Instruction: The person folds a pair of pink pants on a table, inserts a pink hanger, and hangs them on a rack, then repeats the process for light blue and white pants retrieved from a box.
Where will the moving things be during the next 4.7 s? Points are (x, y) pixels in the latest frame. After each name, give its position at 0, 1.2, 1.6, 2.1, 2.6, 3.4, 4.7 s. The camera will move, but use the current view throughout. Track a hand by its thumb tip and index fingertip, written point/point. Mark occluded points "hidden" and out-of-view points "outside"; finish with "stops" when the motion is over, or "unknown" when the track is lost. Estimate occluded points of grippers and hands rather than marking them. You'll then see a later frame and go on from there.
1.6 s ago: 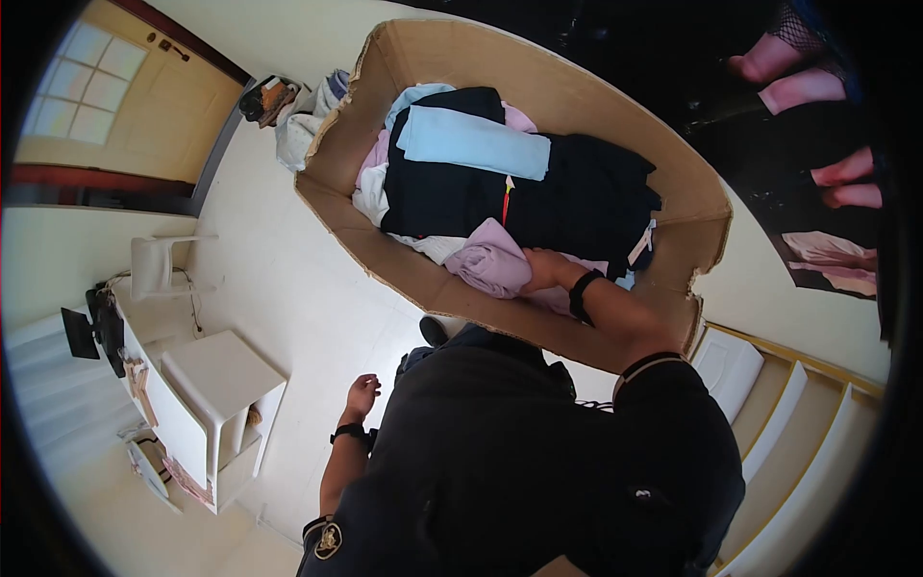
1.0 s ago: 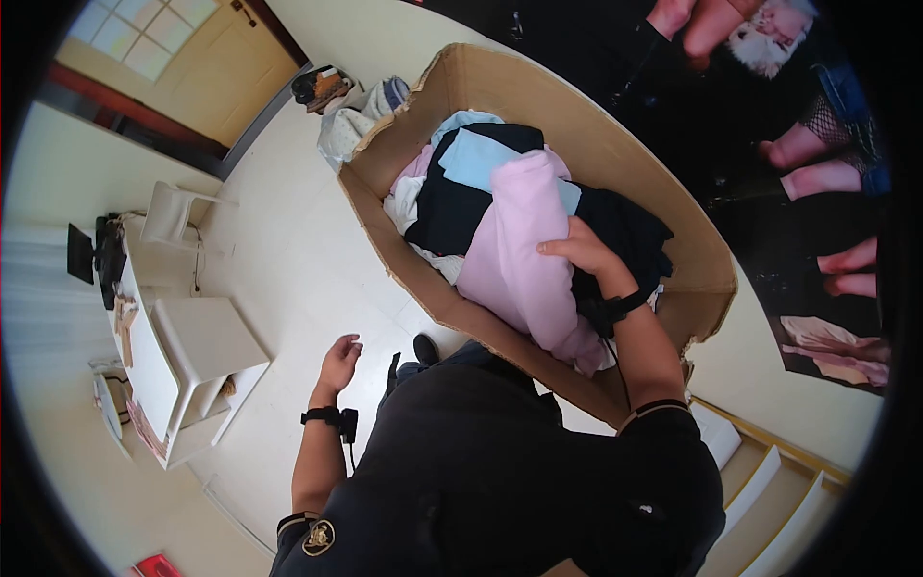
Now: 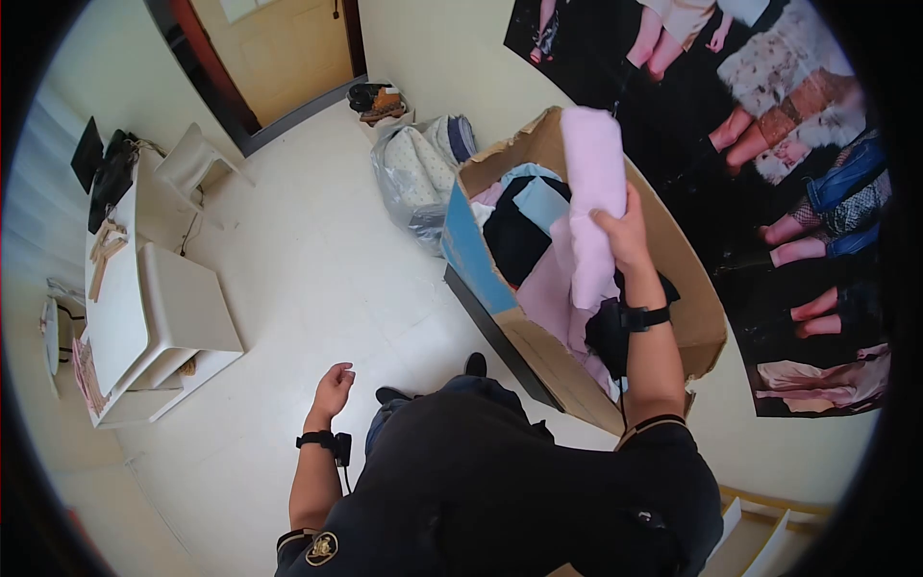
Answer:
pink pants: (593, 202) (197, 299) (144, 285) (165, 365) (145, 379) (94, 356) (135, 340)
left hand: (352, 375)/(351, 368) (138, 335)/(143, 328) (84, 266)/(89, 253) (82, 383)/(86, 373) (112, 394)/(109, 390) (59, 359)/(62, 347) (104, 379)/(99, 366)
right hand: (596, 213)/(614, 183) (163, 237)/(158, 274) (195, 267)/(198, 292) (160, 295)/(161, 304) (108, 390)/(108, 385) (60, 333)/(59, 331) (122, 351)/(120, 332)

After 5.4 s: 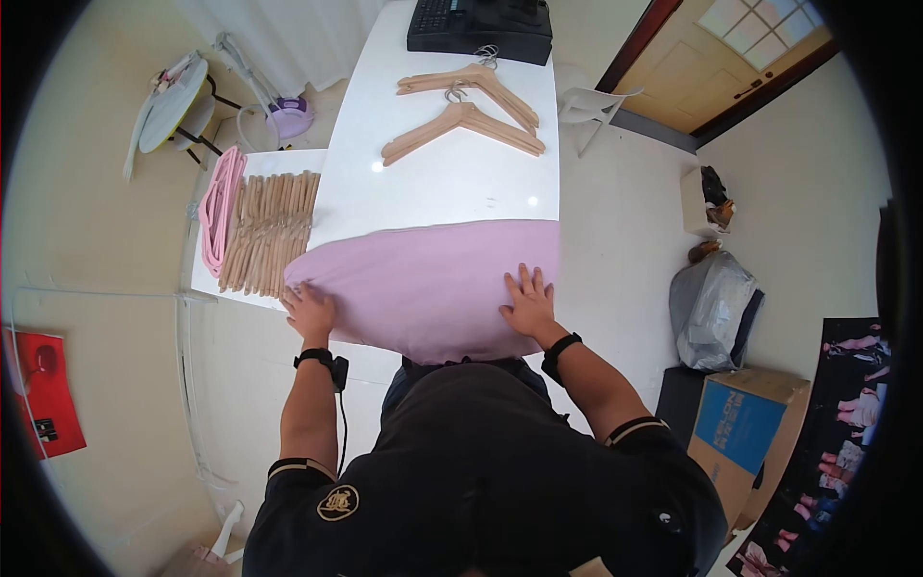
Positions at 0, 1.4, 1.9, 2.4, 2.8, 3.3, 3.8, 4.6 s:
pink pants: (430, 288) (423, 264) (409, 267) (398, 273) (397, 276) (398, 272) (439, 259) (440, 254)
pink plastic hanger: hidden hidden hidden (205, 218) (206, 212) (175, 211) (266, 241) (432, 257)
left hand: (328, 301)/(304, 283) (376, 303)/(350, 277) (275, 291)/(270, 286) (211, 264)/(214, 272) (214, 259)/(217, 267) (183, 260)/(180, 249) (303, 326)/(300, 324) (458, 331)/(458, 330)
right hand: (506, 308)/(510, 275) (494, 295)/(481, 267) (450, 302)/(446, 274) (404, 336)/(409, 309) (427, 370)/(445, 356) (432, 340)/(450, 331) (556, 303)/(566, 301) (577, 272)/(566, 272)

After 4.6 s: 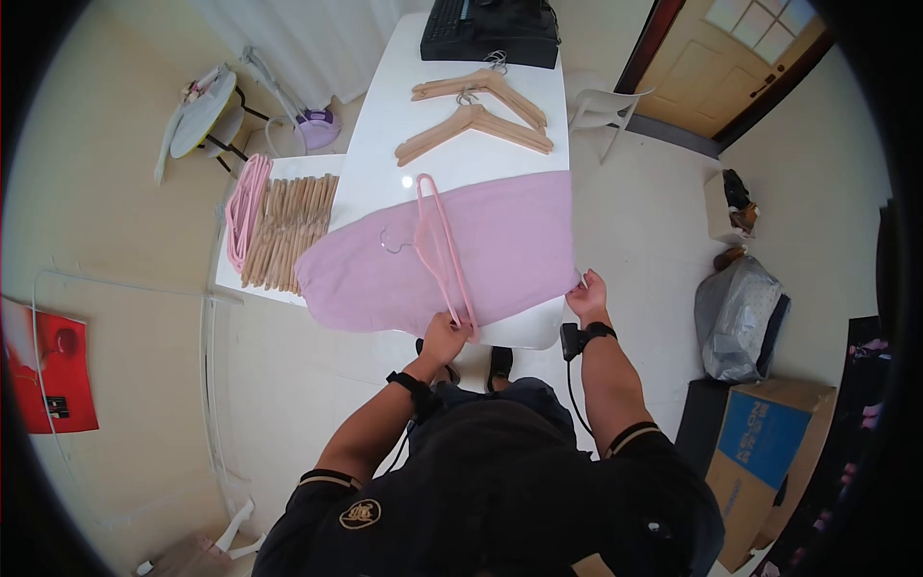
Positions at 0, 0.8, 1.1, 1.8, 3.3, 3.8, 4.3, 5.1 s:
pink pants: (454, 254) (459, 256) (401, 265) (393, 270) (382, 282) (340, 326) (382, 433) outside
pink plastic hanger: (438, 248) (419, 255) (417, 254) (429, 250) (432, 245) (310, 290) (341, 460) outside
left hand: (464, 324)/(464, 323) (424, 290)/(436, 305) (421, 291)/(434, 304) (442, 301)/(438, 300) (336, 336)/(338, 336) (312, 357)/(302, 349) (308, 484)/(288, 482) outside
right hand: (590, 270)/(579, 270) (590, 229)/(591, 218) (467, 275)/(460, 260) (426, 284)/(428, 286) (448, 265)/(446, 266) (387, 321)/(377, 316) (386, 443)/(378, 438) outside

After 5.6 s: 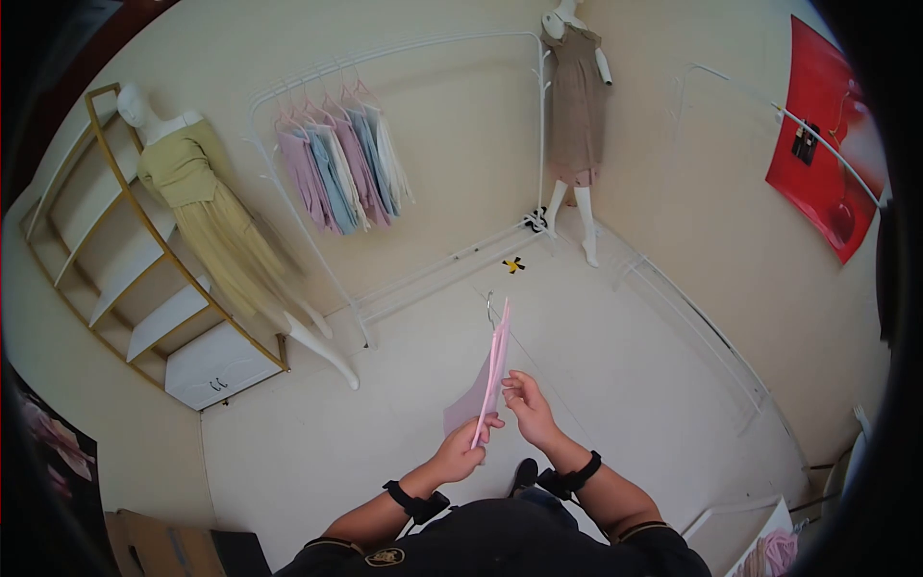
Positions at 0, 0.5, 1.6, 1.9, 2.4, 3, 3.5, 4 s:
pink pants: (473, 397) (505, 264) (429, 113) (415, 93) (383, 97) (391, 118) (403, 136) (403, 136)
pink plastic hanger: (495, 368) (494, 259) (429, 104) (414, 84) (388, 78) (391, 92) stops
left hand: (478, 452)/(485, 441) (501, 322)/(501, 312) (449, 116)/(447, 116) (431, 95)/(431, 95) (405, 90)/(403, 92) (414, 131)/(400, 125) (451, 292)/(447, 307) (485, 366)/(489, 375)
right hand: (508, 398)/(509, 374) (498, 308)/(498, 282) (446, 123)/(437, 121) (429, 101)/(420, 101) (401, 94)/(394, 96) (412, 131)/(402, 138) (502, 223)/(507, 229) (500, 262)/(505, 265)

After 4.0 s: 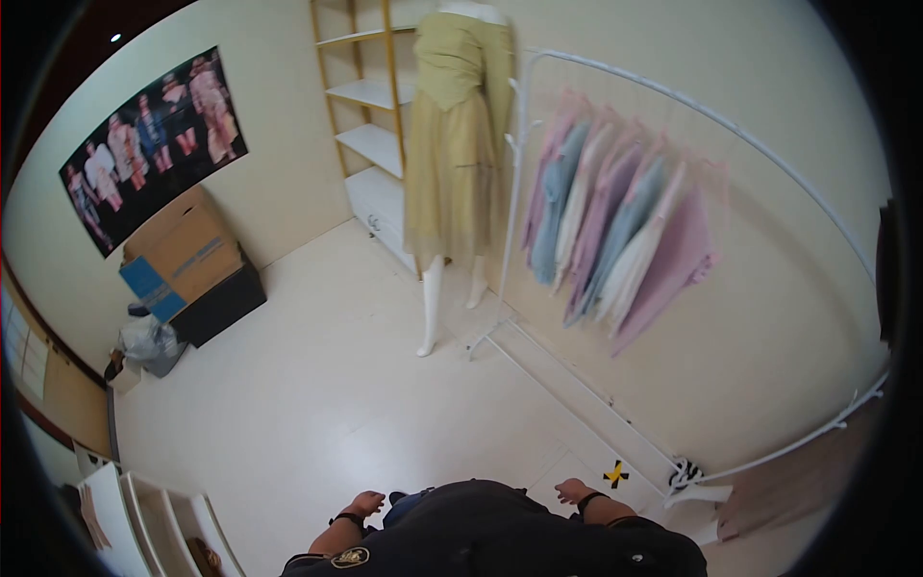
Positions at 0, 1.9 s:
left hand: (383, 496)/(383, 499) (221, 427)/(228, 433)
right hand: (554, 488)/(556, 492) (279, 314)/(285, 318)

